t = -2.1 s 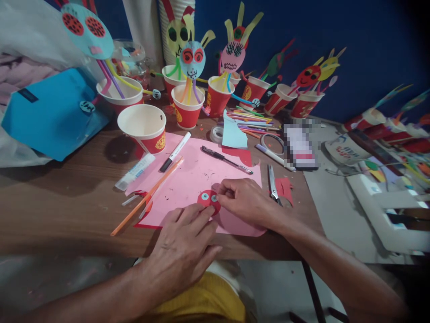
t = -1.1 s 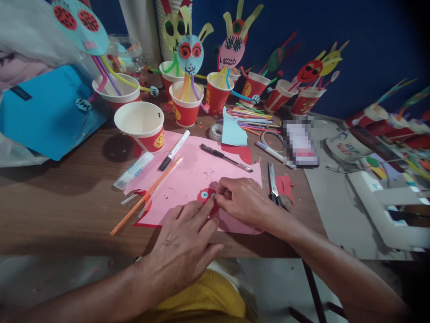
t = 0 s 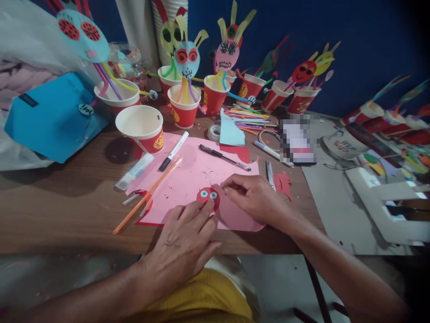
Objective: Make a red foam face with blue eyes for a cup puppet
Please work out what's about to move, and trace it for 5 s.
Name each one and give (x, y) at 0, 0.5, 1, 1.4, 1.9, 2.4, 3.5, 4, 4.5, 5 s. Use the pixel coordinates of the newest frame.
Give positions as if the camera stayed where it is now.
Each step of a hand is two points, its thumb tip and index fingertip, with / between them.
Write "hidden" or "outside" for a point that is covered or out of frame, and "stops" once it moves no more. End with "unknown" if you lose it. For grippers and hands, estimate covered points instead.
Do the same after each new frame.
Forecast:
left hand: (215, 238)/(215, 221) (215, 239)/(214, 224) (217, 240)/(215, 223) (218, 239)/(216, 222) (217, 240)/(215, 221) (217, 241)/(216, 222) (217, 241)/(215, 224) (215, 242)/(216, 221) (227, 254)/(217, 215) (223, 251)/(215, 214)
right hand: (228, 190)/(221, 192) (226, 207)/(215, 198) (224, 210)/(214, 198) (221, 212)/(213, 199) (220, 213)/(214, 200) (225, 208)/(215, 197) (229, 210)/(217, 201) (263, 185)/(253, 178) (260, 185)/(249, 179) (245, 193)/(235, 188)

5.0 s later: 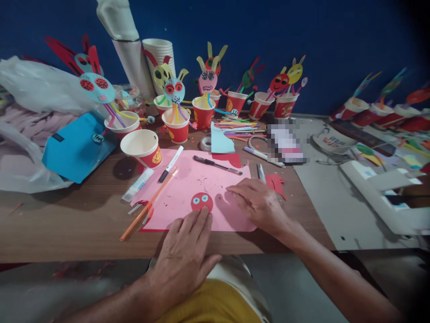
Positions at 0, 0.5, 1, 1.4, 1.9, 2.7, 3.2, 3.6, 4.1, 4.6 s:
left hand: (219, 251)/(210, 218) (218, 249)/(210, 217) (218, 250)/(209, 217) (219, 251)/(209, 219) (218, 251)/(210, 217) (217, 245)/(209, 216) (217, 246)/(209, 217) (215, 244)/(209, 214) (214, 244)/(209, 215) (211, 245)/(210, 218)
right hand: (235, 195)/(227, 191) (218, 206)/(204, 199) (217, 208)/(206, 201) (217, 209)/(206, 201) (216, 208)/(206, 201) (217, 208)/(207, 201) (217, 209)/(207, 202) (218, 206)/(208, 198) (219, 209)/(206, 203) (231, 179)/(225, 176)

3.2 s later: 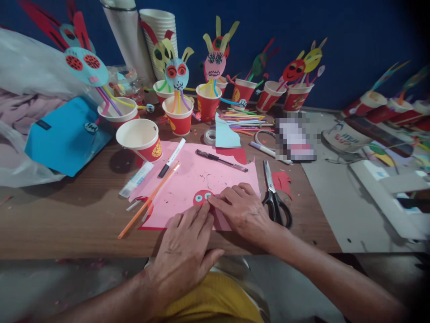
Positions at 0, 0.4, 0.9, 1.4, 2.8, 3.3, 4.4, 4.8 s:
black ballpoint pen: (221, 161) (221, 161) (221, 161) (221, 161) (377, 126) (252, 175) (236, 192) (235, 192)
black pen cap: (202, 153) (202, 153) (202, 153) (202, 153) (204, 248) hidden (214, 251) (212, 250)
left hand: (220, 246)/(212, 216) (218, 244)/(212, 213) (217, 245)/(212, 214) (214, 245)/(213, 217) (211, 259)/(203, 279) (234, 267)/(222, 251) (209, 239)/(203, 227) (208, 237)/(202, 224)
right hand: (221, 208)/(210, 199) (222, 205)/(211, 196) (223, 208)/(209, 200) (237, 176)/(230, 173) (351, 120)/(333, 138) (240, 170)/(236, 175) (210, 192)/(214, 196) (210, 193)/(212, 194)

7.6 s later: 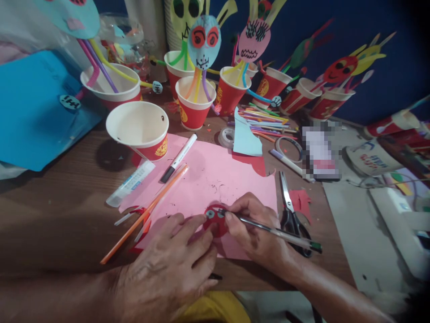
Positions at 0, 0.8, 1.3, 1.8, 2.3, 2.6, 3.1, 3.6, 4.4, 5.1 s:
black ballpoint pen: (270, 230) (268, 236) (268, 237) (275, 228) (274, 229) (272, 234) (271, 235) (282, 234) (289, 231) (274, 227)
right hand: (227, 214)/(232, 216) (225, 217)/(228, 218) (226, 219)/(228, 219) (233, 212)/(235, 216) (232, 213)/(235, 217) (230, 214)/(233, 216) (229, 218)/(232, 221) (241, 209)/(237, 200) (251, 213)/(231, 211) (232, 213)/(232, 217)

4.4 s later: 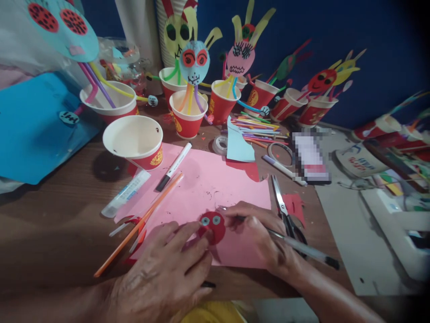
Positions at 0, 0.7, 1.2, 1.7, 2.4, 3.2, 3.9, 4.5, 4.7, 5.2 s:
black ballpoint pen: (279, 236) (267, 232) (264, 241) (264, 242) (260, 230) (256, 242) (270, 226) (268, 211) (269, 220) (259, 232)
black pen cap: (209, 284) (210, 285) (209, 286) (210, 285) (210, 285) (210, 285) (210, 285) (209, 281) (212, 283) (228, 285)
left hand: (214, 286)/(211, 257) (215, 285)/(209, 256) (215, 284)/(211, 255) (216, 283)/(210, 256) (216, 285)/(210, 257) (214, 285)/(207, 261) (215, 286)/(209, 258) (212, 280)/(210, 263) (214, 282)/(209, 265) (226, 283)/(216, 263)
right hand: (243, 219)/(224, 218) (226, 220)/(227, 224) (224, 224)/(224, 226) (225, 226)/(225, 229) (224, 217)/(226, 210) (218, 227)/(219, 229) (229, 214)/(232, 217) (239, 200)/(239, 196) (238, 209)/(237, 202) (229, 216)/(229, 209)

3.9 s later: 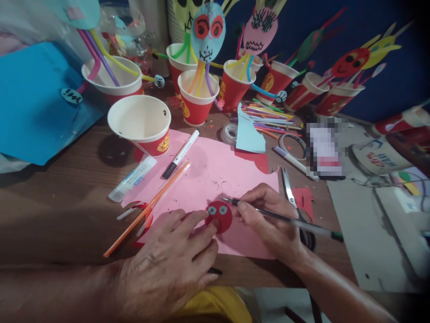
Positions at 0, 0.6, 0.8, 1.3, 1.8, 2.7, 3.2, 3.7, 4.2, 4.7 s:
black ballpoint pen: (281, 218) (280, 203) (281, 212) (267, 223) (276, 218) (275, 225) (275, 222) (276, 210) (277, 216) (277, 218)
black pen cap: (216, 271) (215, 267) (218, 270) (234, 272) (234, 269) stops
left hand: (220, 273)/(215, 246) (218, 267)/(216, 250) (219, 269)/(215, 252) (233, 270)/(222, 251) (226, 265)/(221, 247) (232, 267)/(224, 242) (231, 266)/(224, 242) (233, 264)/(224, 241) (230, 265)/(224, 241) (227, 263)/(224, 242)
right hand: (237, 204)/(240, 207) (249, 191)/(249, 187) (247, 199)/(246, 192) (237, 206)/(237, 199) (240, 207)/(244, 213) (236, 211)/(241, 215) (238, 207)/(243, 212) (242, 201)/(247, 209) (242, 207)/(248, 213) (240, 208)/(246, 214)

